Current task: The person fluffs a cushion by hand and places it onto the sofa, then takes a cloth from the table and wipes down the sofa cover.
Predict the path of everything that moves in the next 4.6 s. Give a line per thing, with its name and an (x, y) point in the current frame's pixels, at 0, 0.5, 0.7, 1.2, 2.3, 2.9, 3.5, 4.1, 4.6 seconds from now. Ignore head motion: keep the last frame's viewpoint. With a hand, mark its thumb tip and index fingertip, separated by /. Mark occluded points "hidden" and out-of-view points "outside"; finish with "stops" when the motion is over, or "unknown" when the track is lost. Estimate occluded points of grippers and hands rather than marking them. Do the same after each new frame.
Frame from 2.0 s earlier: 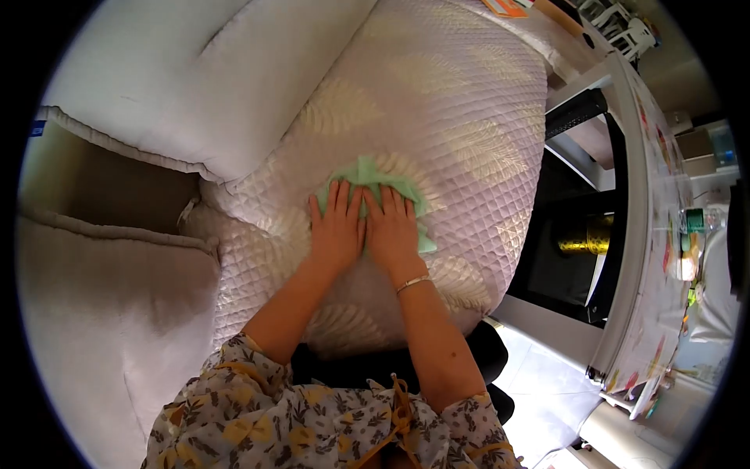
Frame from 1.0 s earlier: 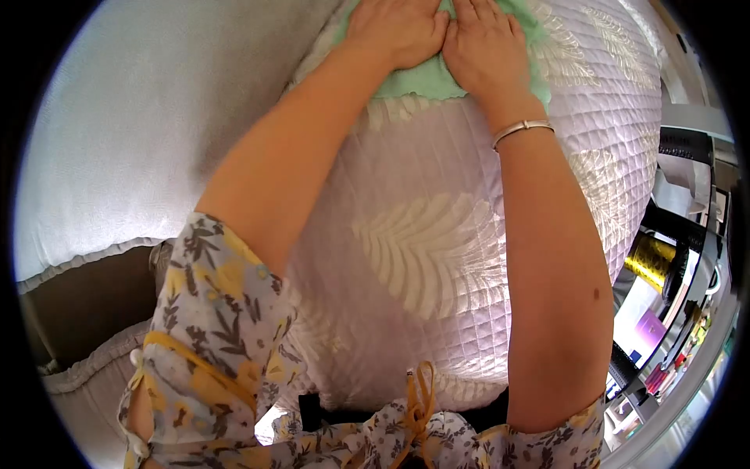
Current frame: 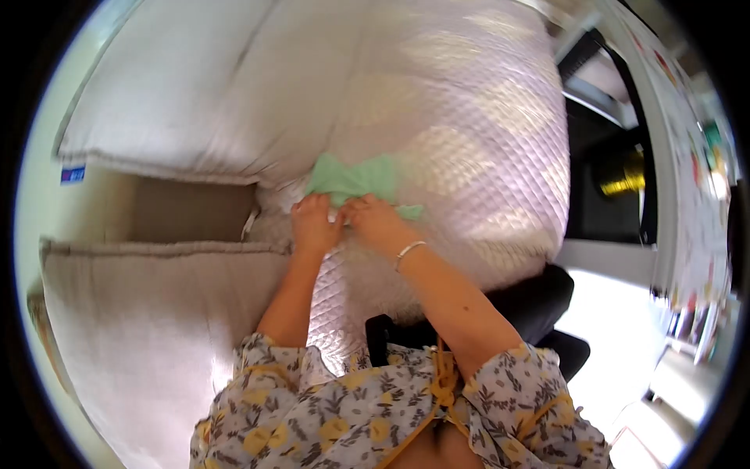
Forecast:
light green cloth: (356, 183) (378, 216) (406, 223) (455, 235) (483, 246) (523, 256) (479, 254) (524, 208) (519, 185)
left hand: (341, 215)/(329, 197) (378, 243)/(364, 234) (422, 255)/(409, 246) (437, 253)/(439, 245) (488, 277)/(492, 266) (540, 248)/(549, 228) (504, 235)/(502, 222) (486, 222)/(499, 207) (511, 209)/(521, 167)
right hand: (357, 224)/(349, 212) (397, 247)/(384, 240) (440, 258)/(426, 248) (482, 270)/(472, 253) (518, 251)/(520, 244) (543, 259)/(535, 236) (495, 269)/(500, 244) (535, 231)/(538, 220) (517, 193)/(532, 171)

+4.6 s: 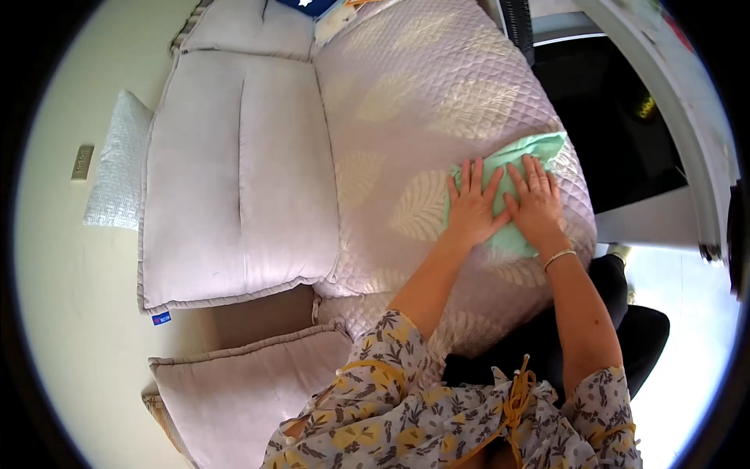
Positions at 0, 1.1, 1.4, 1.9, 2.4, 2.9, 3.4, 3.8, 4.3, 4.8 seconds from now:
light green cloth: (506, 188) (505, 196) (528, 215) (544, 139) (504, 85) (526, 124) (512, 228) (462, 259) (393, 212) (362, 165)
left hand: (511, 214)/(499, 170) (507, 225)/(499, 192) (518, 251)/(519, 221) (540, 152)/(541, 129) (503, 78)/(500, 60) (520, 159)/(511, 134) (500, 277)/(497, 241) (452, 292)/(441, 272) (396, 231)/(375, 213) (367, 180)/(348, 168)
right hand: (507, 197)/(512, 166) (510, 213)/(518, 184) (523, 240)/(537, 214) (543, 145)/(557, 126) (502, 75)/(511, 59) (522, 152)/(532, 126) (506, 265)/(511, 234) (474, 285)/(466, 266) (402, 229)/(389, 208) (367, 178)/(361, 163)

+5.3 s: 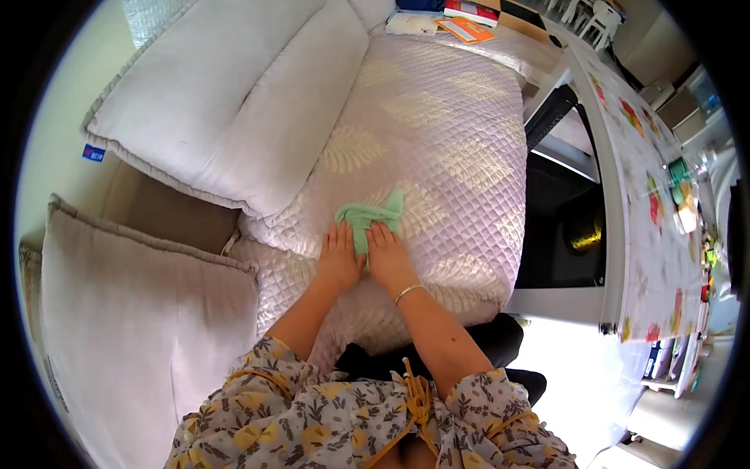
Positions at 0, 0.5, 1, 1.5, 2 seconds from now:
light green cloth: (368, 219) (434, 267) (436, 301) (435, 269) (442, 265)
left hand: (362, 257)/(348, 227) (413, 301)/(420, 277) (416, 292)/(418, 285) (407, 276)/(400, 251) outside/(500, 412)
right hand: (371, 250)/(370, 229) (438, 298)/(441, 278) (480, 293)/(475, 283) (466, 281)/(488, 260) (461, 280)/(468, 268)

